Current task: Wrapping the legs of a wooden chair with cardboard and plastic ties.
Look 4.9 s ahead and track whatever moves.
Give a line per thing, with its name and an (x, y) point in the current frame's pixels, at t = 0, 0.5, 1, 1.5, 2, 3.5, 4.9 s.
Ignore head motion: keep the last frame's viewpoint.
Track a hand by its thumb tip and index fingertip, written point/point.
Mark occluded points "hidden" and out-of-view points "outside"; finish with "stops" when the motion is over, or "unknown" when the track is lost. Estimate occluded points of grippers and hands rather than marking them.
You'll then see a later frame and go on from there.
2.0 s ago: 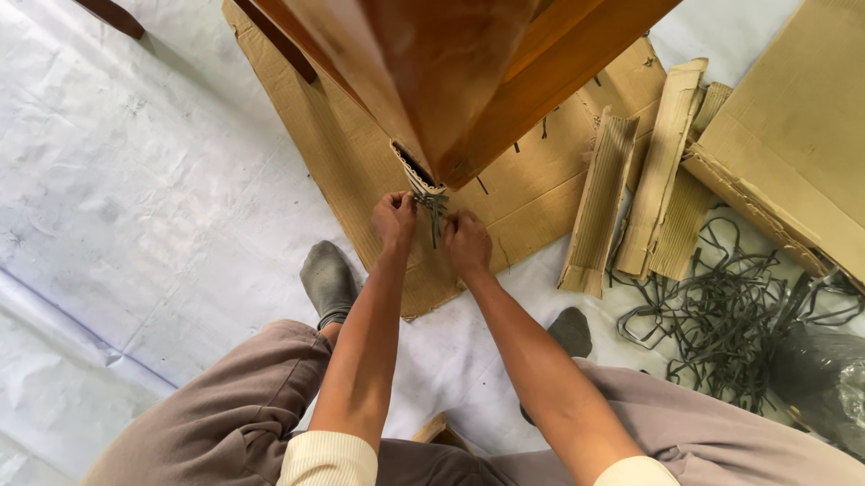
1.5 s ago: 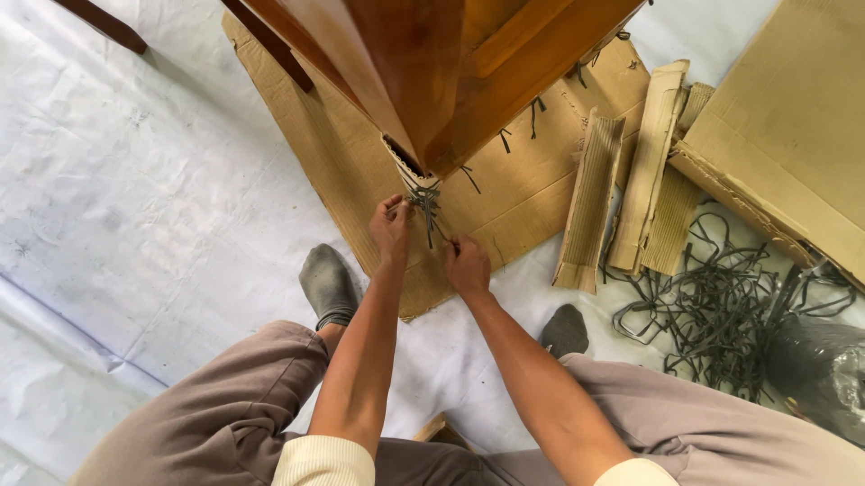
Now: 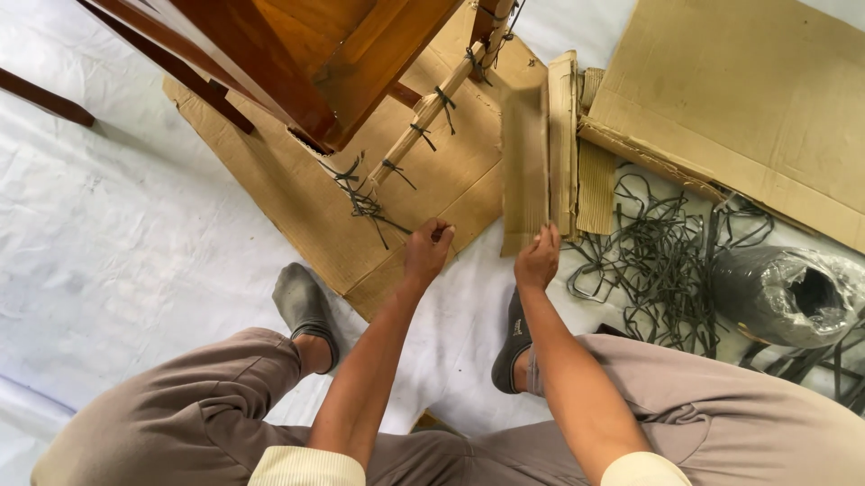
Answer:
wooden chair: (324, 54) (324, 54) (324, 54) (324, 54) (309, 12) (335, 17) (300, 32)
folded corrugated cardboard strip: (527, 169) (561, 146) (504, 57) stops
left hand: (453, 226)/(448, 228) (457, 204)/(454, 200) (363, 250)/(369, 232) (171, 153)/(180, 151) (99, 78)/(107, 71) unknown
right hand: (539, 237)/(543, 225) (573, 201)/(584, 192) (530, 64)/(534, 45) (323, 75)/(323, 31) (236, 96)/(286, 62) (318, 124)/(342, 64) (519, 59)/(519, 59)

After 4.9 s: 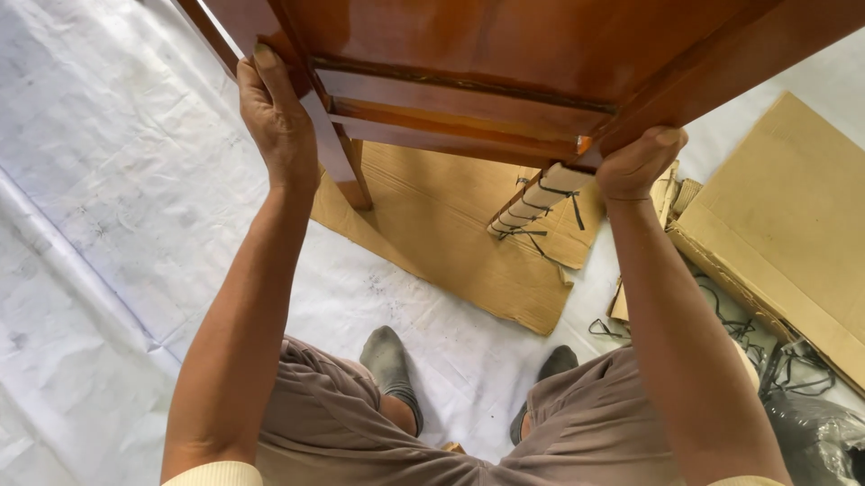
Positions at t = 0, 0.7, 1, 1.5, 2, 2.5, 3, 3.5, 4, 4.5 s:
wooden chair: (466, 68) (431, 73) (404, 94) (404, 94) (404, 94) (404, 94) (404, 94) (404, 94) (445, 82) (455, 70)
large torn cardboard sheet: (453, 216) (453, 216) (453, 216) (472, 223) (492, 218) (499, 224) (487, 211) (493, 166) stops
folded corrugated cardboard strip: (621, 134) (621, 134) (621, 134) (621, 134) (621, 134) (615, 140) (619, 233) (622, 214) stops
left hand: (266, 58)/(286, 81) (433, 173)/(387, 146) (518, 266)/(509, 233) (514, 332)/(511, 299) (510, 337)/(515, 300) (512, 341)/(519, 303) (513, 329)/(516, 305) (406, 192)/(403, 189) (271, 39)/(290, 26) (383, 36)/(376, 60)
right hand: (654, 135)/(649, 136) (652, 94)/(636, 93) (600, 143)/(609, 127) (602, 238)/(612, 229) (570, 224)/(577, 212) (588, 208)/(586, 214) (594, 299)/(606, 281) (556, 204)/(575, 187) (591, 104)/(644, 101) (604, 53)/(682, 57)

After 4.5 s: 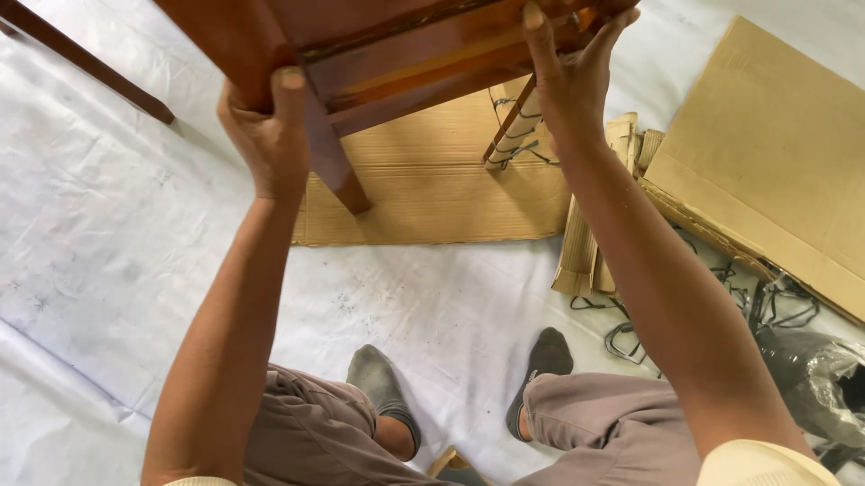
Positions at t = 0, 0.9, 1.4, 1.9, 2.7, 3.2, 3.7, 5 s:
wooden chair: (392, 54) (418, 89) (386, 87) stops
wide corrugated cardboard piece: (641, 244) (641, 244) (641, 244) (641, 244) (641, 244) (641, 244) (655, 235) (557, 250)
left hand: (275, 67)/(280, 89) (526, 162)/(497, 118) (572, 238)/(542, 184) (586, 296)/(589, 280) (556, 308)/(554, 292) (555, 308)/(553, 292) (552, 307)/(549, 290) (504, 264)/(519, 257)
right hand: (543, 27)/(634, 10) (585, 93)/(560, 101) (539, 225)/(531, 237) (553, 286)/(551, 285) (601, 274)/(594, 278) (605, 281)/(600, 291) (602, 283)/(608, 277) (565, 278)/(559, 256)

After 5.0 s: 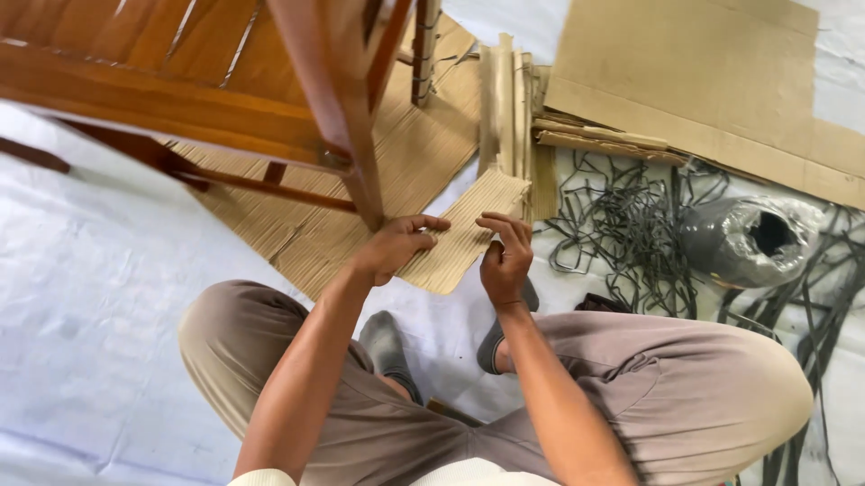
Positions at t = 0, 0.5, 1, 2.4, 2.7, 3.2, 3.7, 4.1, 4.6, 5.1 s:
wide corrugated cardboard piece: (466, 229) (378, 207) (347, 197) (419, 231) (416, 212) (361, 225) (357, 218) (358, 223) (347, 217) (347, 217)
left hand: (434, 243)/(449, 229) (338, 220)/(358, 205) (343, 205)/(305, 186) (425, 271)/(427, 270) (425, 273)/(420, 262) (353, 241)/(325, 221) (339, 240)/(335, 230) (348, 253)/(320, 243) (422, 272)/(422, 277) (494, 278)/(490, 280)
right hand: (495, 242)/(483, 223) (402, 208)/(396, 198) (372, 208)/(380, 177) (458, 212)/(456, 205) (432, 208)/(427, 201) (380, 220)/(371, 223) (380, 224)/(371, 218) (378, 234)/(375, 204) (412, 241)/(415, 215) (531, 260)/(540, 252)

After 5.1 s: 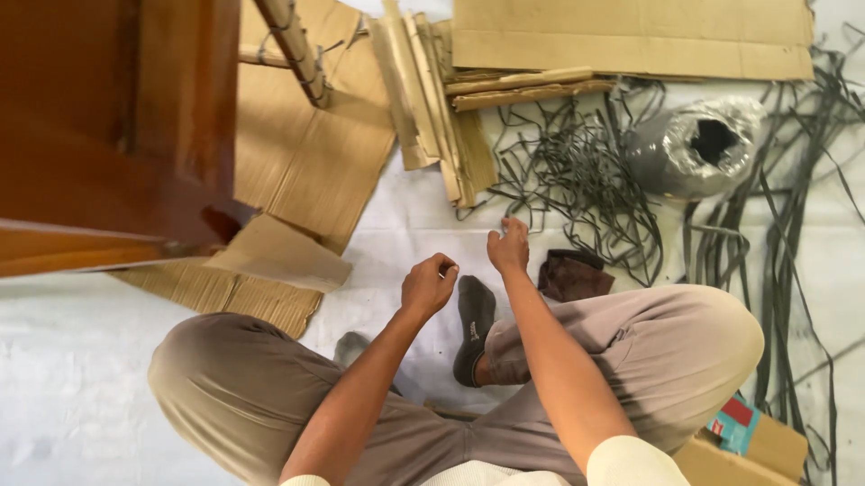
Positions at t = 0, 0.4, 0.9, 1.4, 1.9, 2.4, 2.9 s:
black plastic tie: hidden (511, 217) (453, 248) (433, 237) (431, 203) (388, 250) (361, 249)
left hand: (455, 269)/(453, 270) (458, 263)/(454, 265) (434, 230)/(438, 219) (392, 233)/(390, 241) (364, 228)/(363, 240) (391, 253)/(390, 254) (321, 279)/(322, 284)
right hand: (494, 232)/(502, 220) (504, 245)/(505, 227) (436, 234)/(439, 231) (412, 234)/(420, 239) (466, 220)/(476, 219) (383, 243)/(379, 235) (375, 238)/(393, 240)

